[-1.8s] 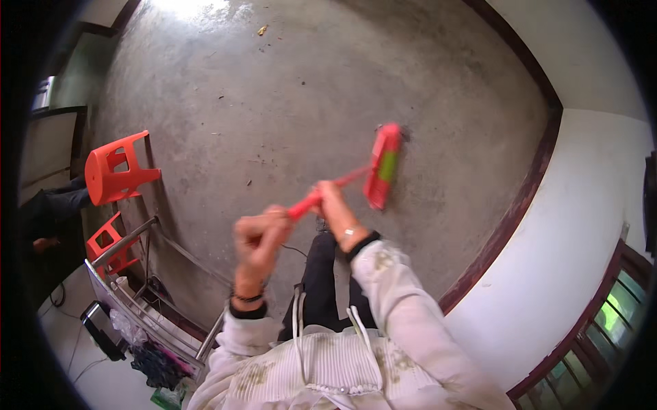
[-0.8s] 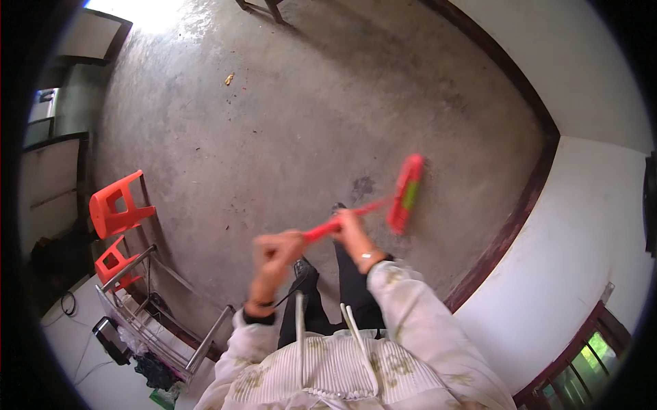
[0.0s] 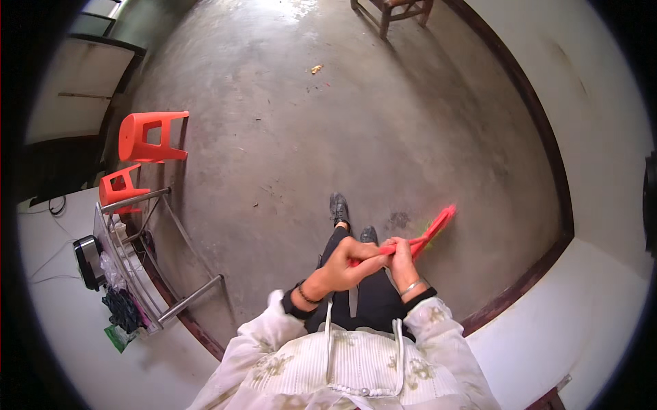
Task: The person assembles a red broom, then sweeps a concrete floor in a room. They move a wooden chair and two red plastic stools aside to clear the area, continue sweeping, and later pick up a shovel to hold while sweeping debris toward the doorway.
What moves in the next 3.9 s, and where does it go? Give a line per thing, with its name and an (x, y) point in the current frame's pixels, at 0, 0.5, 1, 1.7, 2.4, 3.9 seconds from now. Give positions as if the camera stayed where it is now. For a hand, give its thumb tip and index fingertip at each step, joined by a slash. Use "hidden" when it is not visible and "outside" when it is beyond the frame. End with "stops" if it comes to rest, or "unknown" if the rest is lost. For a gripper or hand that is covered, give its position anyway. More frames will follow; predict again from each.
red broom with green and red bristles: (414, 242) (296, 95) (423, 94) (556, 151) (509, 21) outside
left hand: (379, 261)/(360, 272) (308, 188)/(276, 198) (421, 66)/(402, 76) (565, 138)/(554, 139) (571, 22)/(561, 27) (548, 6)/(547, 6)
right hand: (386, 232)/(390, 240) (286, 124)/(292, 132) (385, 113)/(386, 120) (528, 158)/(528, 162) (460, 35)/(465, 42) (493, 1)/(500, 6)

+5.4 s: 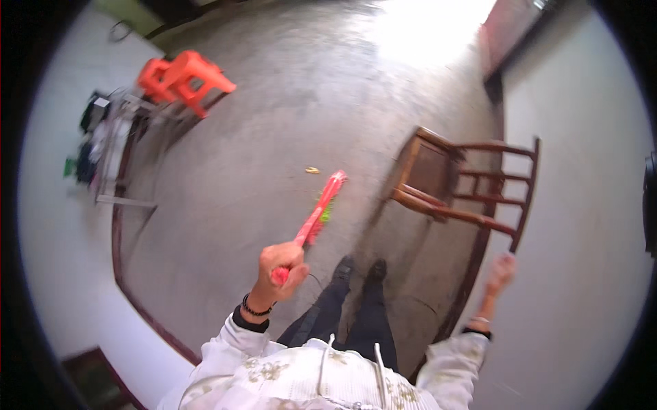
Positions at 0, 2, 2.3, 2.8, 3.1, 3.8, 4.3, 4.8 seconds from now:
red broom with green and red bristles: (313, 217) (269, 198) (272, 220) (281, 251) (280, 254) (429, 332) (495, 286) (525, 247)
wooden chair: (454, 182) (449, 280) (422, 371) (393, 372) (394, 369) (402, 388) stops
left hand: (308, 270)/(291, 273) (246, 154)/(239, 176) (265, 153)/(256, 178) (305, 185)/(289, 199) (307, 182)/(288, 199) unknown
right hand: (496, 258)/(499, 257) (458, 364)/(464, 354) outside (370, 407)/(366, 406) (378, 395)/(371, 393) (443, 290)/(402, 273) (464, 274)/(461, 280) (492, 244)/(490, 247)

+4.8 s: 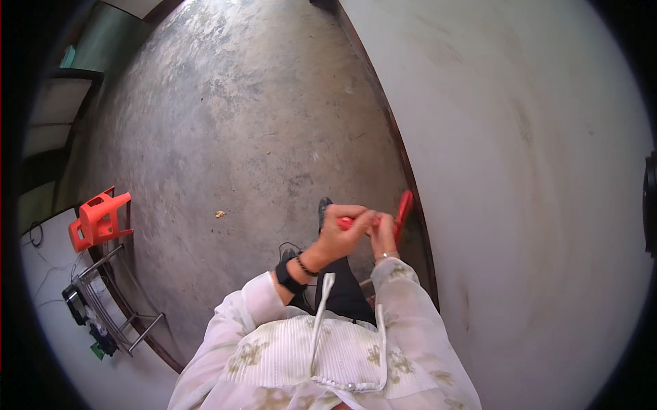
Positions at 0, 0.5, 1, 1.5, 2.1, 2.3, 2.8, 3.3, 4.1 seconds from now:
red broom with green and red bristles: (395, 225) (303, 140) (334, 212) (168, 209) (205, 218) (168, 204) (302, 112) (275, 42) (220, 87)
left hand: (371, 216)/(365, 227) (284, 234)/(271, 251) (283, 235)/(281, 241) (151, 312)/(148, 314) (164, 266)/(162, 272) (165, 280)/(154, 286) (228, 104)/(234, 114) (241, 44)/(241, 56) (175, 96)/(173, 112)
right hand: (377, 213)/(375, 218) (289, 158)/(295, 163) (327, 211)/(333, 217) (181, 213)/(187, 220) (218, 220)/(222, 222) (188, 207)/(194, 211) (309, 130)/(312, 134) (275, 71)/(283, 73) (229, 115)/(233, 115)

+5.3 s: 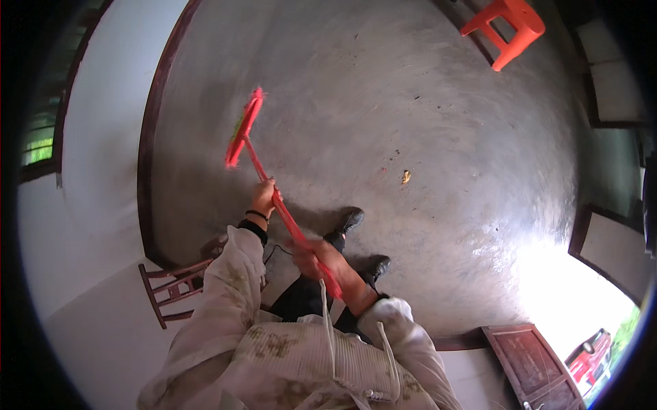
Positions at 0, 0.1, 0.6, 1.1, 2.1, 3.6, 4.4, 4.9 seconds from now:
red broom with green and red bristles: (263, 176) (259, 182) (427, 234) (348, 248) (337, 143) (377, 145) (375, 67) (337, 15)
left hand: (275, 179)/(277, 184) (275, 187)/(276, 191) (444, 266)/(440, 270) (366, 258)/(366, 264) (356, 159)/(353, 164) (391, 184)/(385, 185) (389, 97)/(386, 101) (349, 50)/(345, 49)
right hand: (300, 237)/(297, 243) (289, 216)/(289, 222) (445, 299)/(431, 293) (396, 305)/(389, 308) (386, 204)/(377, 209) (417, 202)/(415, 206) (421, 113)/(413, 119) (370, 16)/(367, 16)

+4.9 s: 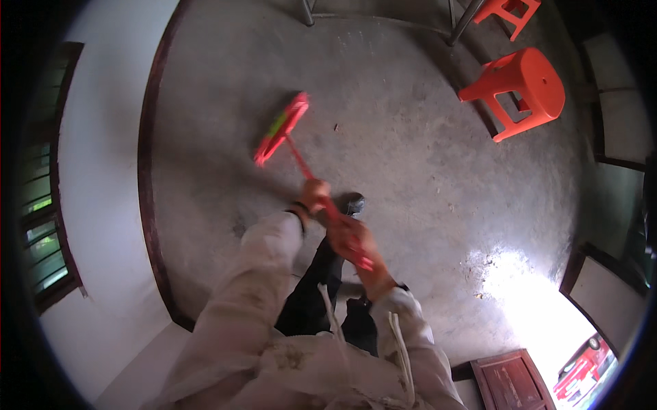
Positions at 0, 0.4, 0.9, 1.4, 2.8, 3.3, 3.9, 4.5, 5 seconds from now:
red broom with green and red bristles: (307, 174) (451, 255) (386, 217) (477, 317) (503, 213) (457, 181) (537, 279) (545, 277) (561, 259)
left hand: (328, 201)/(323, 200) (452, 287)/(445, 294) (394, 239)/(388, 248) (466, 336)/(458, 339) (491, 270)/(482, 270) (444, 217)/(440, 223) (620, 292)/(617, 289) unknown
right hand: (344, 217)/(340, 222) (447, 324)/(437, 310) (409, 300)/(400, 293) (457, 368)/(451, 361) (502, 290)/(485, 280) (484, 255)/(478, 246) (511, 353)/(509, 341) (534, 329)/(535, 318) (551, 298)/(554, 291)

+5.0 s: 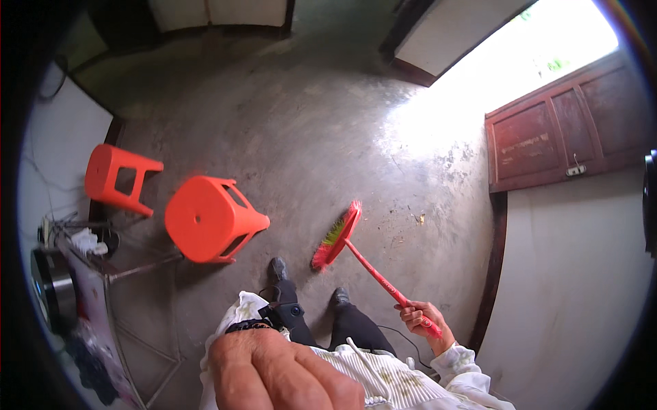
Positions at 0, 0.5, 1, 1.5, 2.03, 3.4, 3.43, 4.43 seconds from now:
red broom with green and red bristles: (376, 275) (380, 282) (362, 273) (344, 260) (353, 261) (216, 331) (216, 332) (195, 240)
tall red plastic stool: (212, 218) (212, 218) (212, 218) (205, 220) (196, 287) (248, 375) stops
left hand: outside outside (216, 271)/(230, 266) (209, 253)/(211, 246) (222, 320)/(216, 317) (231, 321)/(239, 320) (230, 322)/(237, 323) (221, 240)/(226, 248)
right hand: (410, 302)/(402, 307) (410, 317)/(404, 321) (421, 306)/(403, 311) (415, 290)/(407, 296) (416, 281)/(408, 284) (251, 334)/(255, 341) (247, 334)/(252, 341) (229, 273)/(227, 278)

